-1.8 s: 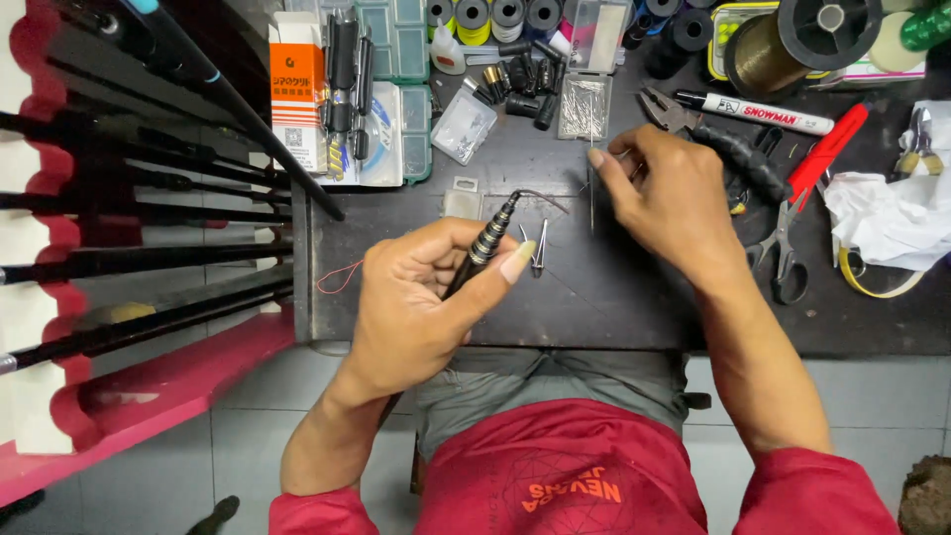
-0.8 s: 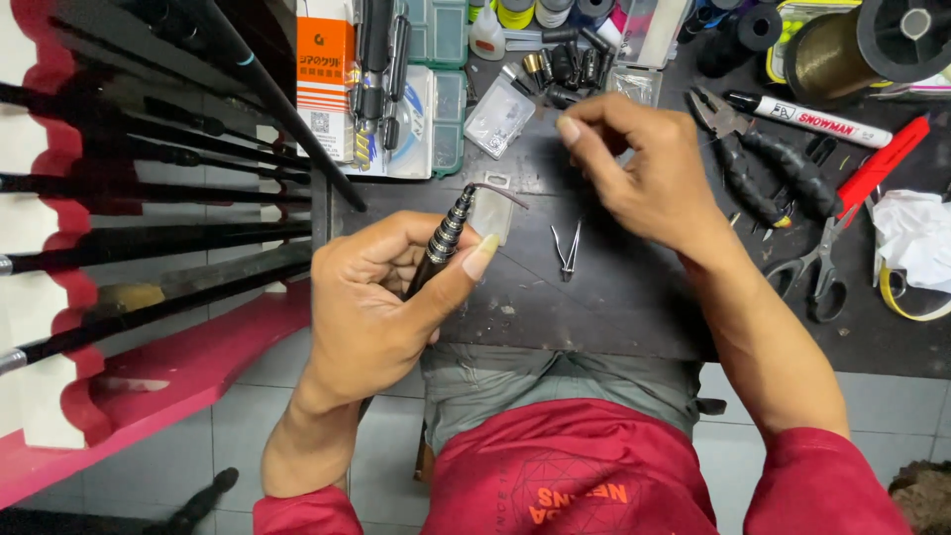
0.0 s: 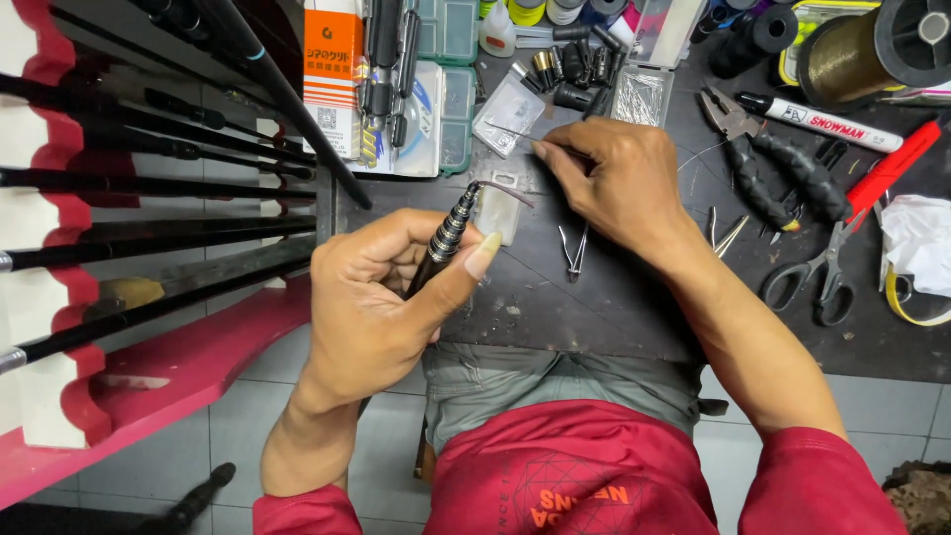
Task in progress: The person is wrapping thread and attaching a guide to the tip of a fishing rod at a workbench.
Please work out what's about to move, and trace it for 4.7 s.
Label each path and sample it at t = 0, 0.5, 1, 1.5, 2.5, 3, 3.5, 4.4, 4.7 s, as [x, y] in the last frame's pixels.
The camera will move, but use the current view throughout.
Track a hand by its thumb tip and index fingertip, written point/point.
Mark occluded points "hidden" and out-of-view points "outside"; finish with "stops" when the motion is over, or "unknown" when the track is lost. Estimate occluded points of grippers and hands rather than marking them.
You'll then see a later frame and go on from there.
black telescopic fishing rod: [429, 266] [445, 270] [495, 283] [528, 305] [544, 305] [545, 305] [557, 308] [646, 347] [644, 341]
long thin metal needle: [535, 140] [534, 139] [606, 195] [651, 342] [663, 327] [665, 327] [714, 238] [553, 147] [551, 149]
left hand: [486, 253]/[478, 246] [500, 260]/[496, 252] [550, 278]/[547, 273] [586, 307]/[583, 295] [599, 297]/[598, 291] [604, 296]/[599, 290] [617, 300]/[613, 294] [697, 342]/[700, 329] [695, 337]/[703, 319]
right hand: [536, 144]/[547, 146] [535, 141]/[542, 143] [616, 201]/[623, 208] [651, 327]/[674, 324] [671, 312]/[684, 316] [672, 313]/[687, 315] [732, 235]/[727, 245] [555, 147]/[562, 152] [554, 147]/[561, 152]

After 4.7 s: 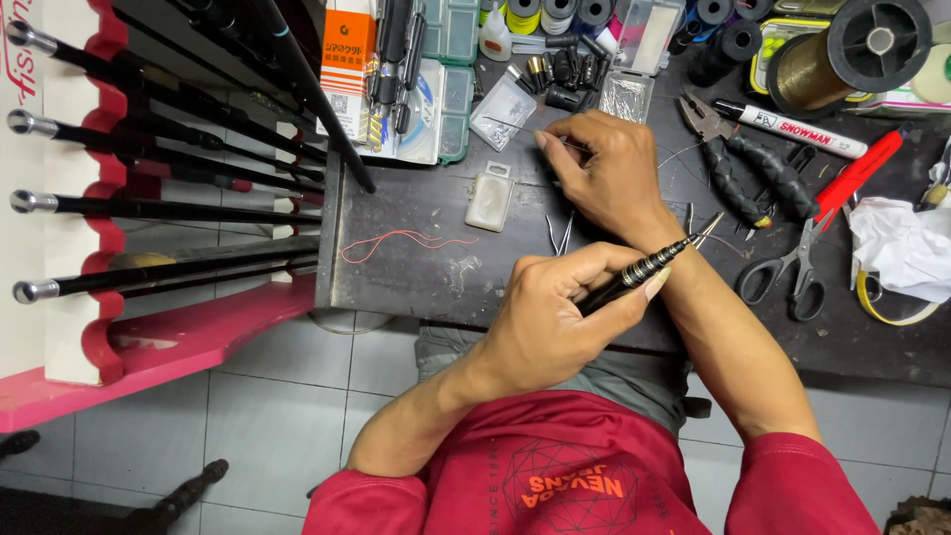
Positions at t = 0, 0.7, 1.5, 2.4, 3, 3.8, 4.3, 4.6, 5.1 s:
black telescopic fishing rod: [605, 293] [602, 281] [616, 275] [619, 284] [613, 285] [610, 287] [659, 313] [658, 305] [649, 287]
long thin metal needle: [535, 134] [554, 134] [788, 327] [731, 326] [735, 328] [794, 305] [574, 146] [542, 132] [534, 131]
left hand: [648, 287]/[656, 273] [645, 273]/[651, 259] [668, 271]/[663, 233] [665, 281]/[650, 208] [662, 280]/[649, 207] [655, 290]/[643, 198] [681, 340]/[667, 242] [682, 328]/[667, 233] [673, 311]/[657, 210]
right hand: [539, 134]/[545, 140] [561, 136]/[566, 143] [800, 334]/[801, 326] [745, 330]/[749, 332] [754, 335]/[757, 335] [802, 301]/[792, 307] [581, 146]/[584, 152] [547, 133]/[550, 140] [539, 133]/[544, 142]

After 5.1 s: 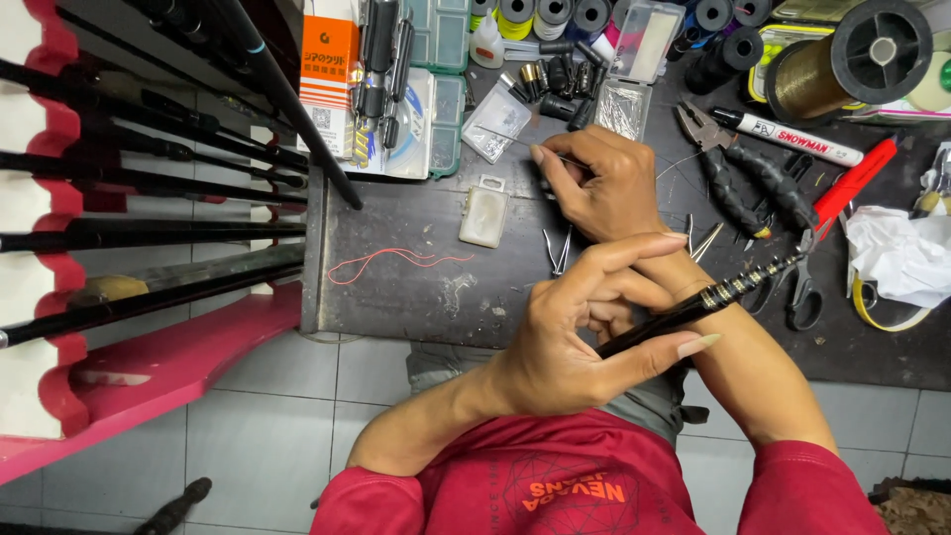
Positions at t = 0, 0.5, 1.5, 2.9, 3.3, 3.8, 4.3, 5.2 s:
black telescopic fishing rod: [666, 321] [659, 301] [664, 306] [667, 306] [666, 307] [659, 303] [648, 299] [673, 317]
long thin metal needle: [530, 146] [621, 174] [777, 346] [780, 348] [774, 346] [811, 323] [669, 196] [536, 147]
left hand: [691, 347]/[673, 240] [681, 316]/[662, 217] [694, 320]/[660, 224] [691, 321]/[656, 221] [694, 322]/[659, 226] [689, 314]/[652, 230] [681, 306]/[641, 226] [703, 327]/[674, 248]
right hand: [536, 148]/[541, 157] [638, 183]/[636, 189] [800, 357]/[803, 350] [805, 359]/[805, 352] [798, 356]/[799, 350] [835, 328]/[820, 323] [688, 204]/[683, 220] [543, 149]/[548, 162]

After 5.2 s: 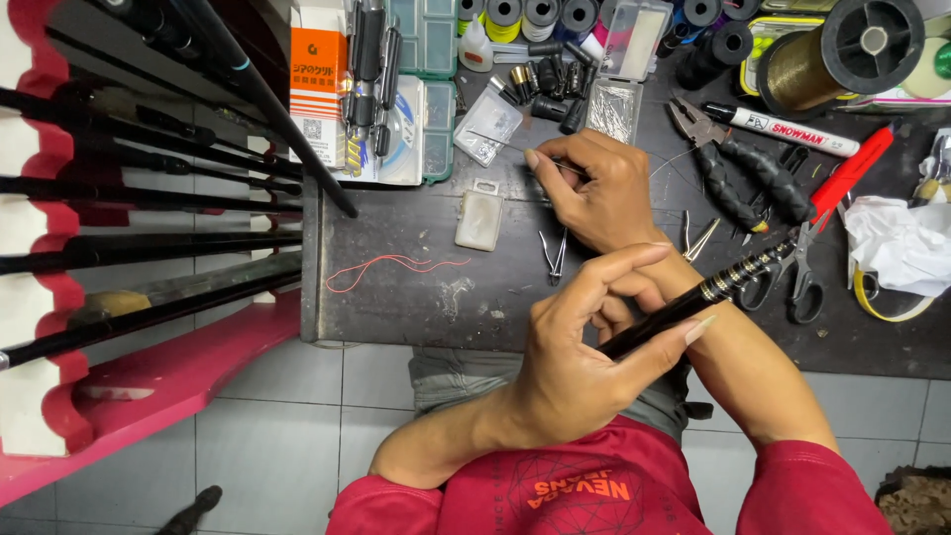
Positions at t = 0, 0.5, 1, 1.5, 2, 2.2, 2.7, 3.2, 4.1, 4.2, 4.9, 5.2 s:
black telescopic fishing rod: [663, 318] [647, 309] [626, 297] [635, 308] [633, 308] [634, 307] [641, 320] [654, 295] [637, 288] [638, 286] [639, 300] [639, 297]
long thin metal needle: [525, 150] [532, 150] [821, 298] [828, 380] [829, 379] [828, 379] [737, 244] [530, 167] [557, 170] [612, 197] [821, 385] [827, 387]
left hand: [694, 327]/[661, 249] [681, 315]/[642, 236] [658, 301]/[616, 228] [670, 311]/[626, 234] [670, 309]/[626, 235] [669, 310]/[625, 234] [662, 331]/[642, 246] [653, 326]/[639, 235] [644, 313]/[620, 221] [645, 316]/[617, 221] [654, 325]/[622, 225] [654, 322]/[621, 226]
right hand: [531, 152]/[538, 164] [533, 152]/[540, 165] [792, 291]/[782, 303] [770, 357]/[772, 355] [769, 352]/[773, 351] [771, 354]/[772, 353] [717, 224]/[716, 236] [537, 156]/[545, 166] [563, 160]/[568, 169] [613, 183]/[615, 194] [779, 355]/[783, 339] [783, 354]/[788, 343]

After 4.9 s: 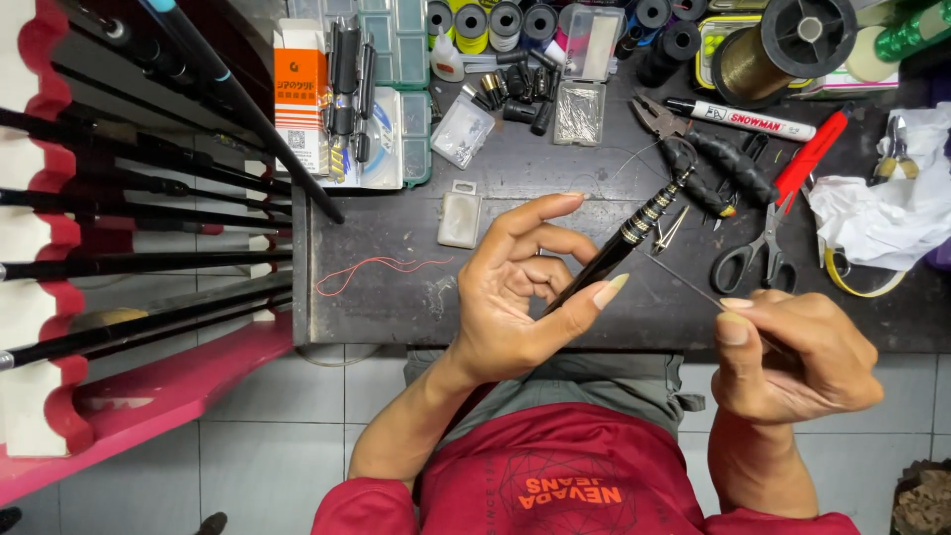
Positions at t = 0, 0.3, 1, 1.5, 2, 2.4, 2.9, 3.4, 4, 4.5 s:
black telescopic fishing rod: [594, 270] [594, 268] [594, 269] [590, 270] [533, 259] [541, 266] [549, 268] [576, 278] stops
long thin metal needle: [715, 302] [717, 302] [714, 299] [773, 259] [613, 178] [581, 174] stops
metal nail clipper: [667, 232] [667, 232] [667, 232] [667, 232] [667, 232] [667, 232] [667, 232] [671, 238] [724, 293] [717, 266]
left hand: [610, 294]/[574, 203] [609, 290]/[573, 203] [610, 289]/[573, 201] [609, 294]/[571, 200] [536, 277]/[513, 219] [554, 283]/[536, 221] [572, 277]/[557, 212] [619, 295]/[601, 248] [616, 296]/[611, 271] [623, 283]/[617, 277]
right hand: [734, 319]/[741, 307] [737, 318]/[745, 309] [734, 309]/[739, 302] [785, 261]/[775, 267] [617, 184]/[625, 191] [577, 184]/[600, 198] [721, 195]/[729, 206] [659, 248]/[677, 232] [720, 306]/[729, 314] [699, 264]/[702, 271]

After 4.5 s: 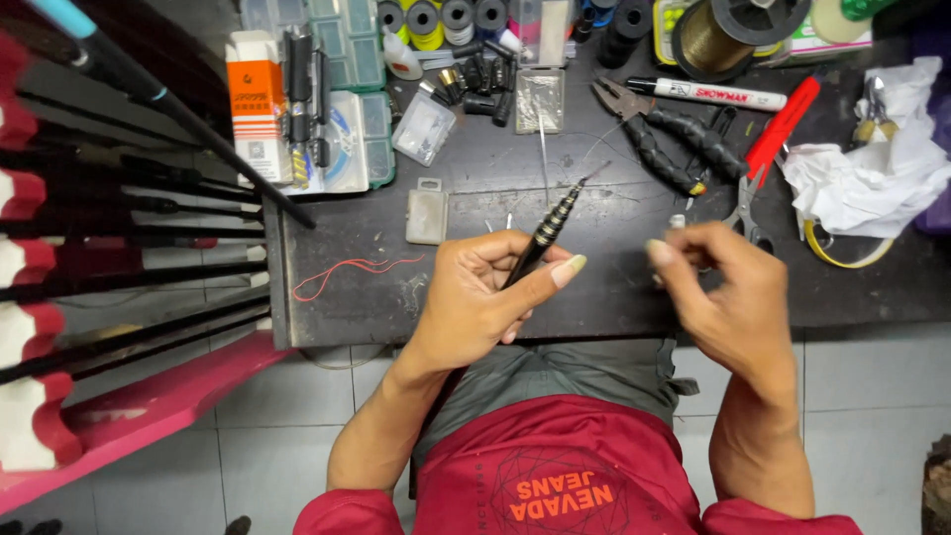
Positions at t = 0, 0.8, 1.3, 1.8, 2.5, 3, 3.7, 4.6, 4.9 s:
metal nail clipper: [670, 247] [633, 247] stops
crumpled white tissue: [859, 186] [859, 180] [829, 224] [790, 279] [579, 257] [582, 259] [568, 259] [850, 180] [847, 182]
left hand: [569, 271]/[566, 264] [567, 265]/[564, 268] [570, 267]/[567, 269] [580, 272]/[578, 270] [568, 269]/[568, 269] [564, 272]/[568, 274] [565, 271]/[563, 261] [557, 257]/[526, 228] [557, 261]/[549, 256]
right hand: [658, 246]/[664, 253] [884, 179]/outside unknown

